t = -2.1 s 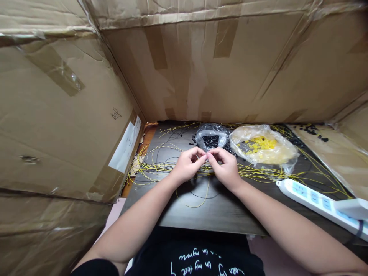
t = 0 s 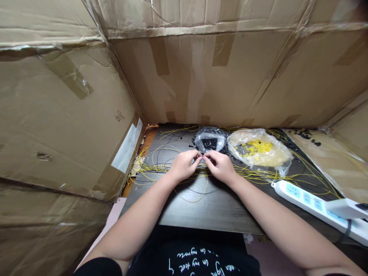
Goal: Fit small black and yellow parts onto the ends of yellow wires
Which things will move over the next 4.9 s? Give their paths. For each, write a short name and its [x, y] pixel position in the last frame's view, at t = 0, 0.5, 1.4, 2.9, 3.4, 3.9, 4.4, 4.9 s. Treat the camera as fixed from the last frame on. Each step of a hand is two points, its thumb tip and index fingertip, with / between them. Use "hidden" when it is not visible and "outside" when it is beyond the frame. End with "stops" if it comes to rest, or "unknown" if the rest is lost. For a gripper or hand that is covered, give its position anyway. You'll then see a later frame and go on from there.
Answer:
looped thin yellow wire: [193, 201] [192, 202] [192, 202] [197, 207] stops
right hand: [205, 159]/[203, 160] [205, 160]/[204, 160] [208, 157]/[208, 159] [213, 149]/[210, 153] [215, 149]/[215, 147] [213, 148]/[212, 146] [208, 158]/[206, 153] [210, 158]/[209, 158]

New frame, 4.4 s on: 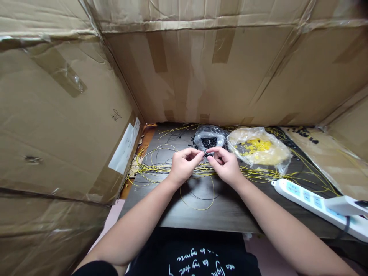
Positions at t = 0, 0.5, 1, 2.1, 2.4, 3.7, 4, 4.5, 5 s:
left hand: [205, 155]/[204, 157] [208, 159]/[207, 161] [209, 159]/[208, 160] [206, 160]/[205, 165] [205, 160]/[204, 163] [205, 162]/[205, 162] [205, 161]/[205, 162] [205, 160]/[203, 162] [204, 161]/[206, 159]
right hand: [209, 158]/[207, 153] [211, 158]/[209, 158] [210, 160]/[208, 157] [209, 160]/[207, 159] [209, 160]/[207, 161] [208, 161]/[207, 162] stops

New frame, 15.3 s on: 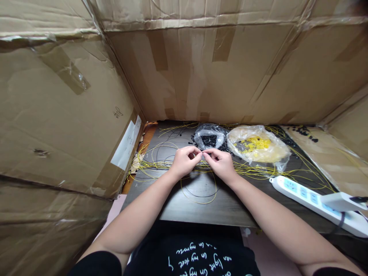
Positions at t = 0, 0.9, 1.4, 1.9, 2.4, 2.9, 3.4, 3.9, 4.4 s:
right hand: [205, 155]/[203, 154] [206, 157]/[203, 156] [207, 154]/[209, 159] [206, 158]/[204, 155] [207, 156]/[208, 159] [206, 157]/[207, 158] [207, 157]/[204, 156] [207, 155]/[207, 159] [208, 154]/[211, 161]

